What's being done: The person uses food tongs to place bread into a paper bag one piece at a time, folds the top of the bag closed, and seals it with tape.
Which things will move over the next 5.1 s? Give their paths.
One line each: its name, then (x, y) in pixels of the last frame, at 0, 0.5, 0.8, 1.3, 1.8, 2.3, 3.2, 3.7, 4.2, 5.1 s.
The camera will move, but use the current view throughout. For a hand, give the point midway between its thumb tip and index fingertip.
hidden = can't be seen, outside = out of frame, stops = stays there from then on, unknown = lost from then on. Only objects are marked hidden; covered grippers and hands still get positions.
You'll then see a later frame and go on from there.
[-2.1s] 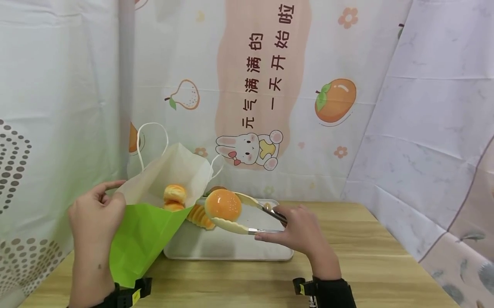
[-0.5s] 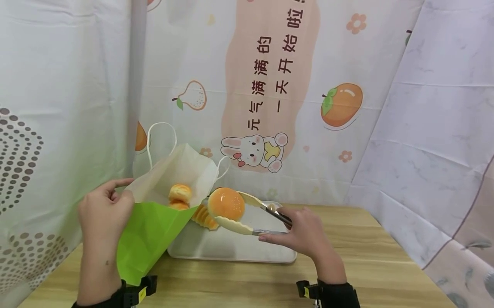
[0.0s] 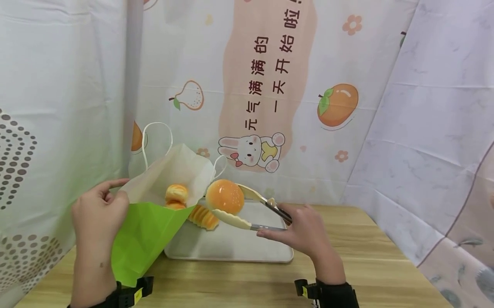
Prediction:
green paper bag: (154, 216) (154, 217) (155, 217) (152, 218) (150, 218) (149, 217) (148, 218) (144, 217) (140, 216) (144, 216)
cream-tipped food tongs: (255, 216) (250, 204) (239, 203) (218, 208) (200, 197) (184, 196) (180, 190) (246, 202) (228, 232) (250, 238)
round sesame bun: (225, 198) (221, 176) (209, 172) (187, 177) (172, 174) (156, 194) hidden hidden hidden hidden
long ridged bread roll: (203, 217) (203, 217) (203, 217) (203, 217) (203, 217) (203, 217) (203, 217) (203, 217) (203, 217) (223, 227)
left hand: (122, 190) (123, 189) (125, 189) (125, 190) (125, 190) (127, 189) (120, 191) (114, 191) (109, 192) (116, 191)
right hand: (274, 229) (265, 218) (253, 217) (231, 218) (217, 213) (196, 209) (198, 209) (257, 221) (241, 244) (266, 249)

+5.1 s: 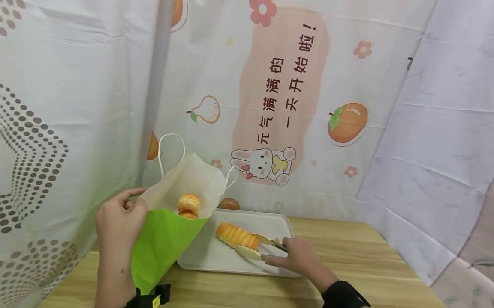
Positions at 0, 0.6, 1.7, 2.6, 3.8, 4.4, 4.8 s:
cream-tipped food tongs: (263, 249) (256, 246) (261, 241) (270, 235) (267, 236) (268, 234) (267, 232)
long ridged bread roll: (237, 237) (239, 236) (246, 226) (257, 219) (254, 221) (258, 218) (259, 214)
right hand: (279, 261) (268, 257) (274, 254) (283, 248) (281, 250) (281, 248) (281, 246)

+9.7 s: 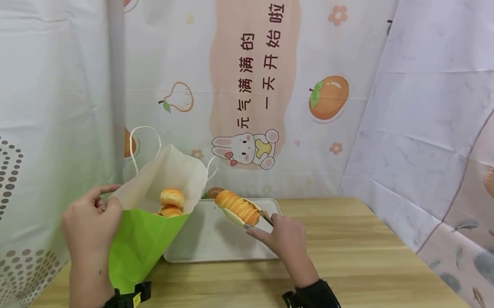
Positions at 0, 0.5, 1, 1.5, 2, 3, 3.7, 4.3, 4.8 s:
green paper bag: (149, 222) (150, 223) (148, 221) (147, 221) (148, 221) (149, 221) (150, 221) (145, 221) (126, 224)
cream-tipped food tongs: (251, 222) (251, 222) (250, 222) (251, 222) (251, 219) (252, 220) (260, 202) (185, 195) (155, 178)
long ridged bread roll: (238, 207) (237, 207) (236, 207) (237, 207) (238, 205) (238, 206) (245, 182) (170, 188) (141, 202)
left hand: (112, 197) (112, 197) (110, 196) (108, 197) (109, 197) (111, 196) (116, 196) (113, 196) (74, 203)
right hand: (266, 236) (265, 236) (265, 235) (266, 234) (267, 233) (267, 234) (273, 217) (203, 205) (174, 188)

